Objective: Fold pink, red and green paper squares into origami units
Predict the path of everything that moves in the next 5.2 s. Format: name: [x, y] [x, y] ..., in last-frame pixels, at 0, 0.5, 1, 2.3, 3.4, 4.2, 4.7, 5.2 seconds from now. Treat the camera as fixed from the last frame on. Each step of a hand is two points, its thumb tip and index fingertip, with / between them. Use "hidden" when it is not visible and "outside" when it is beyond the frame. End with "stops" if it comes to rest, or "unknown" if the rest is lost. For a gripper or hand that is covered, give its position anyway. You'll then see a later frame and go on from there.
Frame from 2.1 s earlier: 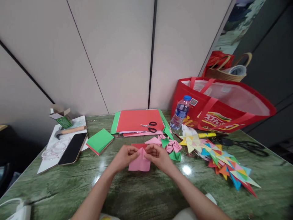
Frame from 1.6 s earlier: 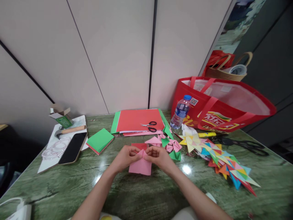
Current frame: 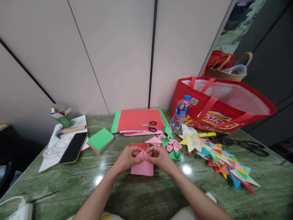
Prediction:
left hand: [146, 160]/[145, 156] [144, 164]/[147, 151] [144, 161]/[147, 148] [143, 150]/[140, 155] [141, 147]/[139, 152] [144, 153]/[136, 159] [145, 155]/[135, 158] [145, 158]/[135, 160]
right hand: [144, 158]/[146, 155] [144, 155]/[146, 157] [145, 154]/[144, 155] [147, 157]/[147, 160] [146, 152]/[147, 151] [146, 152]/[147, 152] [145, 152]/[147, 152] [145, 155]/[144, 156]

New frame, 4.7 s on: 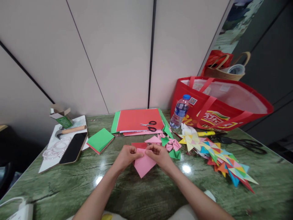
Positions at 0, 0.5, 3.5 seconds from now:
pink paper square: [144, 163] [145, 166] [148, 152]
left hand: [144, 154]/[135, 158] [145, 157]/[135, 160] [146, 212]/[153, 212]

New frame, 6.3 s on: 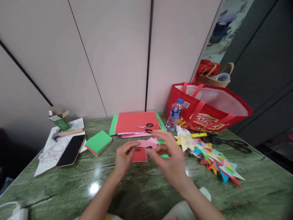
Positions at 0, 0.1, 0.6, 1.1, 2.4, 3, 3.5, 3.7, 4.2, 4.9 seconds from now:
pink paper square: [146, 144] [144, 142] [147, 137] [144, 139] [147, 140] stops
left hand: [138, 147]/[142, 145] [136, 147]/[141, 145] [140, 149]/[139, 137] [139, 148]/[140, 145] [141, 147]/[141, 145] [141, 148]/[141, 145] [142, 148]/[141, 146] [143, 150]/[142, 145] [142, 149]/[142, 145] [143, 150]/[143, 148]
right hand: [150, 151]/[151, 138] [143, 153]/[141, 144] [151, 148]/[146, 145] [145, 149]/[144, 147] [146, 146]/[148, 145] [146, 146]/[148, 146] [147, 146]/[150, 145] [147, 146]/[149, 145] [146, 146]/[149, 146] [146, 147]/[146, 148]

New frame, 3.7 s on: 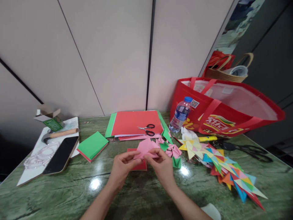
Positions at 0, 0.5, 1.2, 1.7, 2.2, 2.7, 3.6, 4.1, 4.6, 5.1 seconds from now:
pink paper square: [146, 148] [147, 148] [146, 148] [146, 149] [142, 149] [143, 149] [146, 151] [147, 153] [147, 152] [141, 165]
left hand: [142, 160]/[140, 153] [141, 159]/[141, 153] [142, 160]/[142, 157] [142, 161]/[142, 158] [137, 158]/[137, 152] [138, 158]/[137, 151] [141, 162]/[138, 143] [140, 159]/[145, 158] [140, 158]/[143, 161] [139, 158]/[139, 165]
right hand: [146, 155]/[150, 154] [145, 155]/[149, 154] [145, 157]/[146, 157] [145, 159]/[146, 154] [149, 156]/[151, 149] [146, 159]/[152, 144] [144, 160]/[147, 147] [143, 161]/[146, 150] [143, 161]/[144, 152] [145, 158]/[145, 153]

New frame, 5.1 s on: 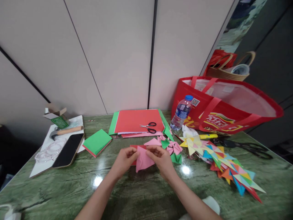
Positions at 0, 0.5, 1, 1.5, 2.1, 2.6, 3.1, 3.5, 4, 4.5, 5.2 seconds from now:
pink paper square: [143, 159] [143, 161] [139, 160] [140, 162] [141, 165] [142, 165] [142, 165] [141, 163] [140, 163] [141, 165] [141, 168]
left hand: [142, 152]/[141, 159] [144, 153]/[144, 157] [141, 152]/[141, 156] [142, 153]/[141, 159] [143, 155]/[143, 159] [143, 154]/[143, 157] [144, 155]/[144, 157] [142, 154]/[142, 156] [144, 157]/[143, 156] [146, 160]/[145, 160] [146, 163]/[144, 164]
right hand: [147, 153]/[147, 149] [147, 154]/[147, 156] [143, 158]/[142, 155] [143, 157]/[144, 157] [143, 157]/[145, 156] [143, 157]/[143, 155] [143, 157]/[143, 155] [143, 163]/[141, 154] [142, 162]/[141, 154] [144, 157]/[143, 155] [144, 156]/[144, 157]

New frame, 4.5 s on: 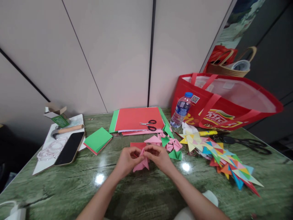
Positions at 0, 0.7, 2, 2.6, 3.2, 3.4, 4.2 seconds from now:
pink paper square: [141, 162] [142, 165] [143, 164] [146, 165] [147, 168] [142, 163] [140, 153]
left hand: [146, 157]/[145, 157] [146, 159]/[145, 161] [146, 157]/[142, 154] [146, 155]/[143, 154] [145, 152]/[141, 157] [139, 147]/[136, 153] [132, 142]/[131, 145]
right hand: [144, 154]/[144, 152] [144, 152]/[144, 153] [144, 154]/[144, 151] [143, 153]/[144, 154] [142, 155]/[145, 158] [145, 156]/[145, 158] [147, 146]/[145, 154]

